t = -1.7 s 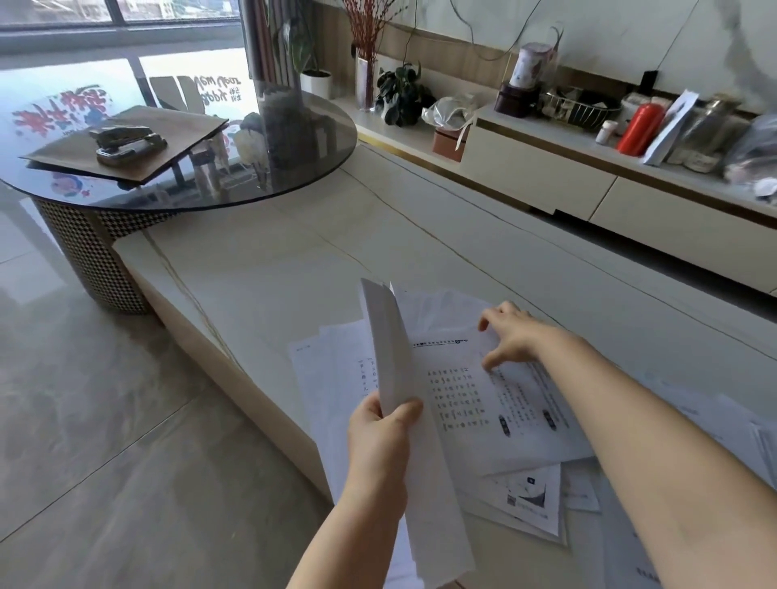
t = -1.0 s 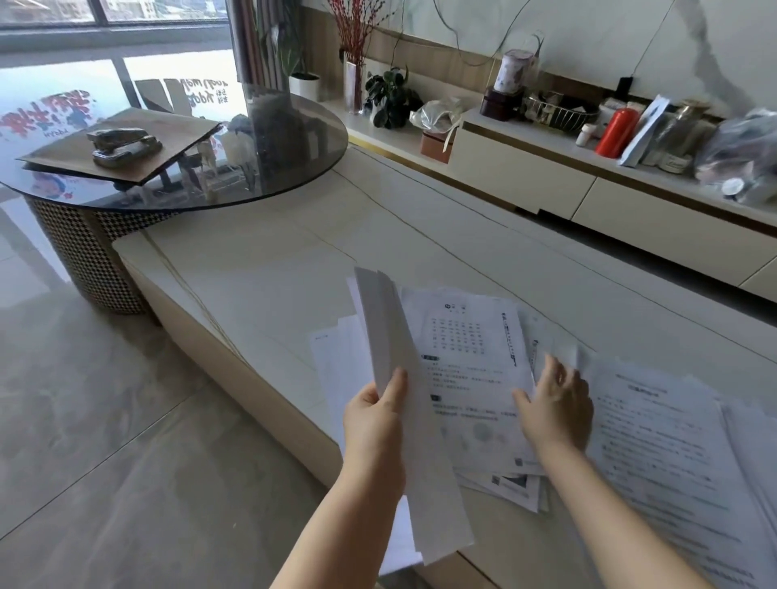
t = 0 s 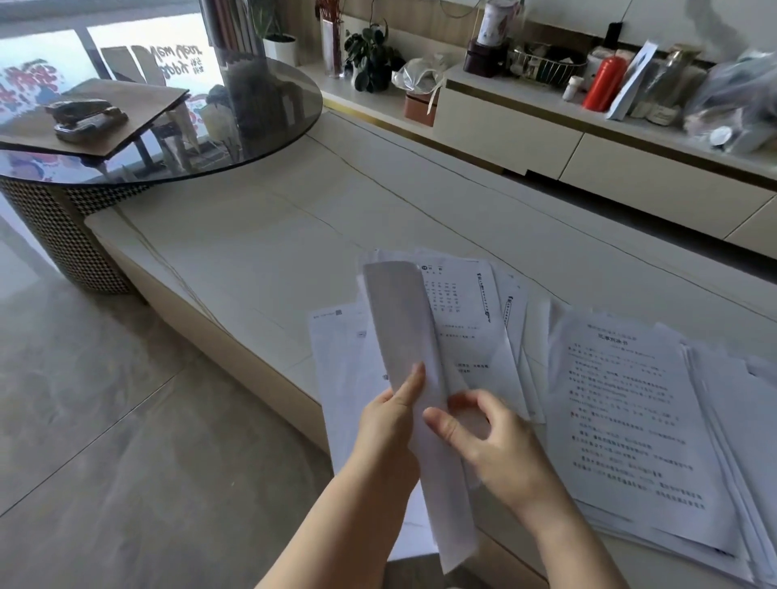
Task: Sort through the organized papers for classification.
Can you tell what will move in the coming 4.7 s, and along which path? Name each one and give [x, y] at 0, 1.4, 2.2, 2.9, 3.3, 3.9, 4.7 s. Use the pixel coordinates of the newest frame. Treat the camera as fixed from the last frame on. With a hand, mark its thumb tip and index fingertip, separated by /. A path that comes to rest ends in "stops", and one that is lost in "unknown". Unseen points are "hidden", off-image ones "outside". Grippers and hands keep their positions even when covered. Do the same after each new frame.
stack of printed worksheets: [413, 395] [428, 385] [439, 383] [445, 397] [445, 378] [421, 358] [442, 395]
left hand: [432, 366]/[440, 386] [411, 357]/[396, 382] [376, 349]/[377, 353] [388, 362]/[374, 328] [358, 354]/[343, 293] [386, 340]/[384, 343] [377, 346]/[397, 357]
right hand: [426, 411]/[440, 405] [501, 393]/[538, 342] [512, 392]/[525, 411] [492, 406]/[506, 438] [516, 392]/[541, 352] [484, 357]/[498, 352] [524, 405]/[534, 436]

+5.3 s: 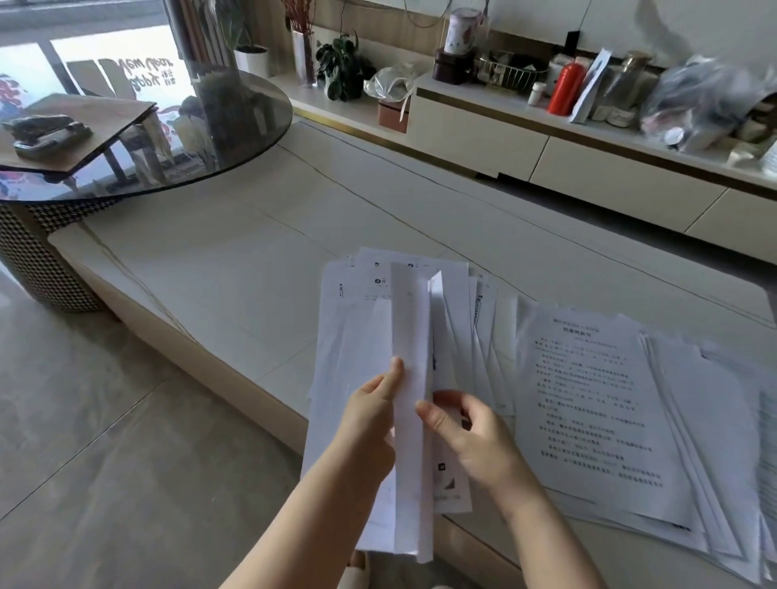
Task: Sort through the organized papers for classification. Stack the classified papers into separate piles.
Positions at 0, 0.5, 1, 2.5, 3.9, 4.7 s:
stack of printed worksheets: [401, 395] [379, 408] [368, 408] [418, 377] [346, 304] [334, 306]
stack of text documents with a title page: [619, 419] [619, 419] [619, 419] [619, 419] [619, 419] [672, 440]
left hand: [404, 361]/[422, 382] [369, 377]/[342, 350] [350, 387]/[329, 332] [423, 361]/[393, 298] [351, 338]/[321, 297] [562, 429]/[531, 377]
right hand: [420, 399]/[423, 395] [430, 414]/[438, 404] [405, 434]/[405, 431] [495, 385]/[484, 389] [377, 328]/[402, 303] [761, 496]/[762, 476]

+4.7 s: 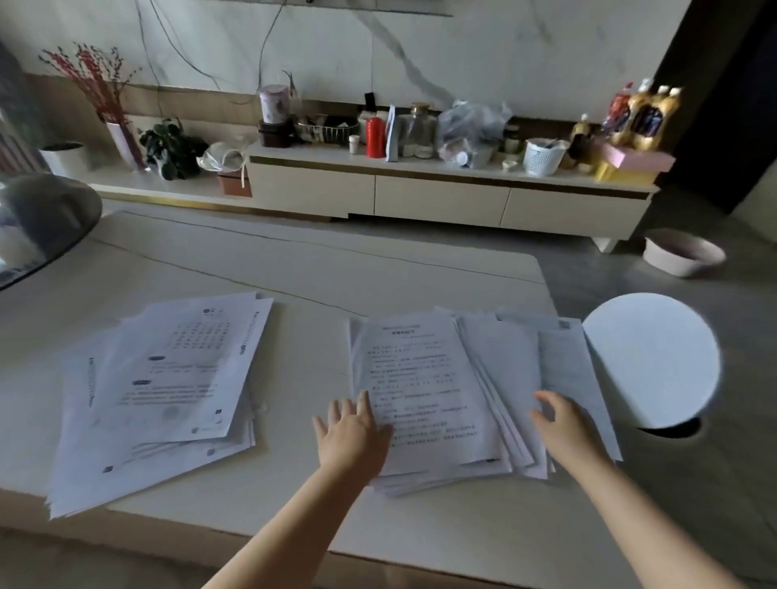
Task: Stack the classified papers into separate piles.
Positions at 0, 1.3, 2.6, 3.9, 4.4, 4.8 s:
stack of text documents with a title page: [449, 391] [476, 393] [332, 383] [459, 344] [465, 354] [456, 346]
left hand: [389, 416]/[360, 382] [452, 419]/[427, 378] [291, 368]/[290, 358] [403, 350]/[386, 331] [431, 347]/[413, 318] [397, 362]/[407, 349]
right hand: [532, 408]/[535, 393] [502, 395]/[512, 380] [549, 411]/[540, 406] [513, 356]/[500, 330] [499, 353]/[510, 320] [496, 392]/[496, 368]

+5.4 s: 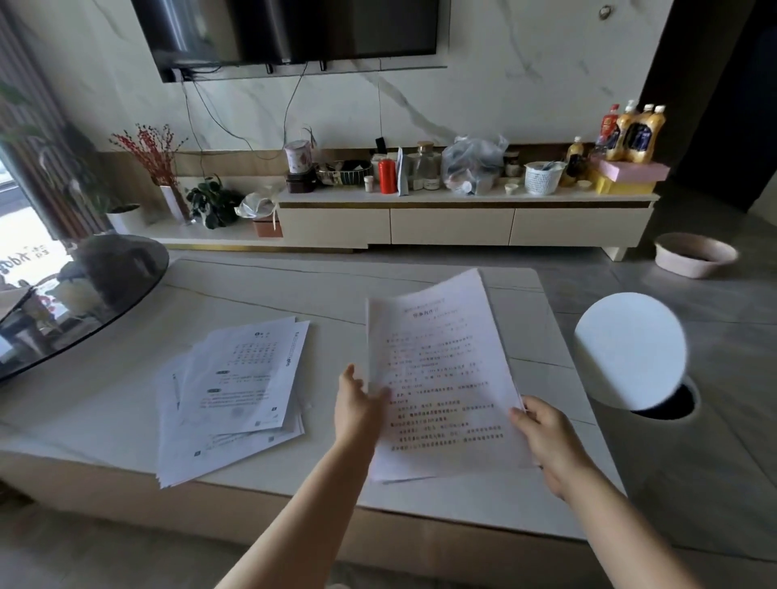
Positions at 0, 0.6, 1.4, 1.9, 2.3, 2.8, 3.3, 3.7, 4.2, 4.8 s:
stack of text documents with a title page: [439, 383] [404, 413] [418, 407] [423, 410] [426, 410] [420, 405] [411, 405] [406, 410] [411, 405] [422, 409]
text sheet with a corner QR code: hidden hidden hidden hidden hidden hidden [434, 378] [453, 410] [447, 389] [511, 356]
left hand: [387, 390]/[361, 368] [444, 398]/[436, 412] [428, 407]/[427, 409] [426, 400]/[437, 411] [427, 399]/[434, 409] [426, 408]/[429, 415] [403, 390]/[420, 411] [384, 390]/[401, 404] [400, 393]/[397, 401] [417, 385]/[406, 400]
right hand: [509, 410]/[495, 412] [447, 403]/[448, 431] [452, 414]/[449, 422] [436, 407]/[442, 430] [456, 416]/[452, 425] [418, 414]/[430, 394] [453, 393]/[443, 395] [487, 427]/[488, 418] [488, 425]/[465, 408] [530, 399]/[535, 374]

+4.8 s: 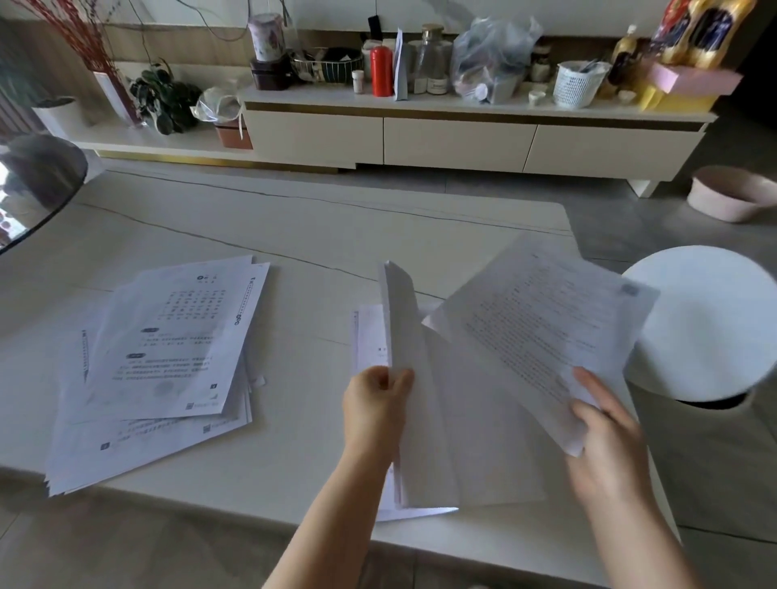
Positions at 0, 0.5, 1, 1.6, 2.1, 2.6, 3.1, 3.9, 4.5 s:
stack of text documents with a title page: [413, 407] [424, 416] [441, 417] [386, 399] [414, 415] [424, 425] [413, 422] [409, 411] [398, 412]
text sheet with a corner QR code: [543, 334] [545, 353] [570, 335] [472, 400] hidden hidden hidden hidden hidden
left hand: [408, 371]/[391, 396] [457, 394]/[438, 416] [387, 378]/[404, 352] [410, 381]/[418, 329] [432, 402]/[435, 394] [428, 431]/[443, 405] [453, 382]/[444, 420] [401, 400]/[407, 408] [392, 377]/[418, 397]
right hand: [565, 398]/[575, 363] [555, 401]/[569, 379] [577, 394]/[591, 371] [533, 429]/[522, 402] [491, 400]/[444, 417] [503, 431]/[518, 427] [455, 418]/[454, 434] [509, 402]/[512, 388] [416, 398]/[416, 377]

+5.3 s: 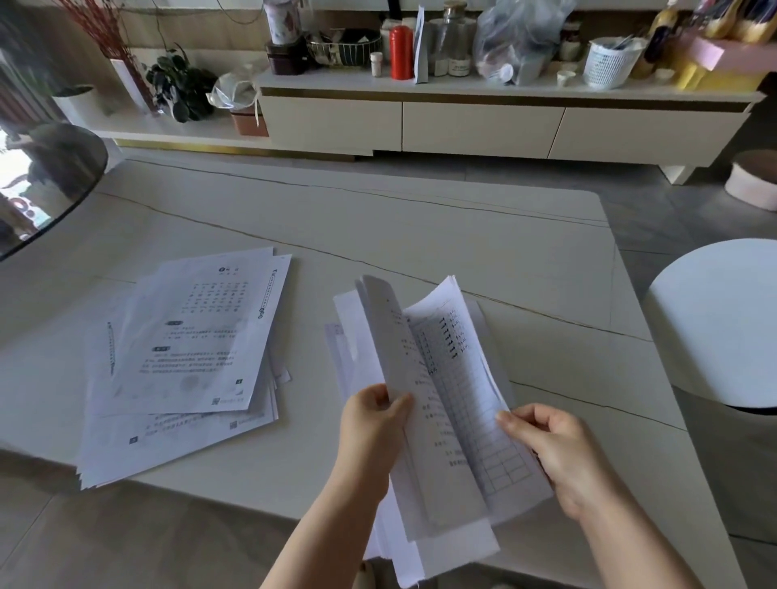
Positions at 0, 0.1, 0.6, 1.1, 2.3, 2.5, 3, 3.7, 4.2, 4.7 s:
stack of text documents with a title page: [425, 419] [424, 419] [408, 427] [396, 426] [392, 423] [397, 424] [390, 413] [436, 413] [455, 418] [455, 417]
thin bunch of forms with a small black mark: hidden hidden hidden [455, 401] [450, 387] [462, 381] [525, 322] [528, 307] stops
left hand: [407, 394]/[417, 401] [424, 402]/[426, 417] [443, 385]/[425, 425] [393, 400]/[392, 408] [400, 393]/[402, 403] [390, 393]/[388, 399] [394, 391]/[375, 407] [448, 383]/[460, 398] [441, 385]/[448, 404] [433, 381]/[445, 400]
right hand: [489, 417]/[496, 430] [477, 418]/[496, 430] [446, 426]/[441, 432] [498, 402]/[493, 417] [488, 421]/[500, 433] [512, 399]/[539, 431] [596, 340]/[607, 382] [530, 390]/[532, 376] [523, 408]/[518, 395] [541, 412]/[523, 404]

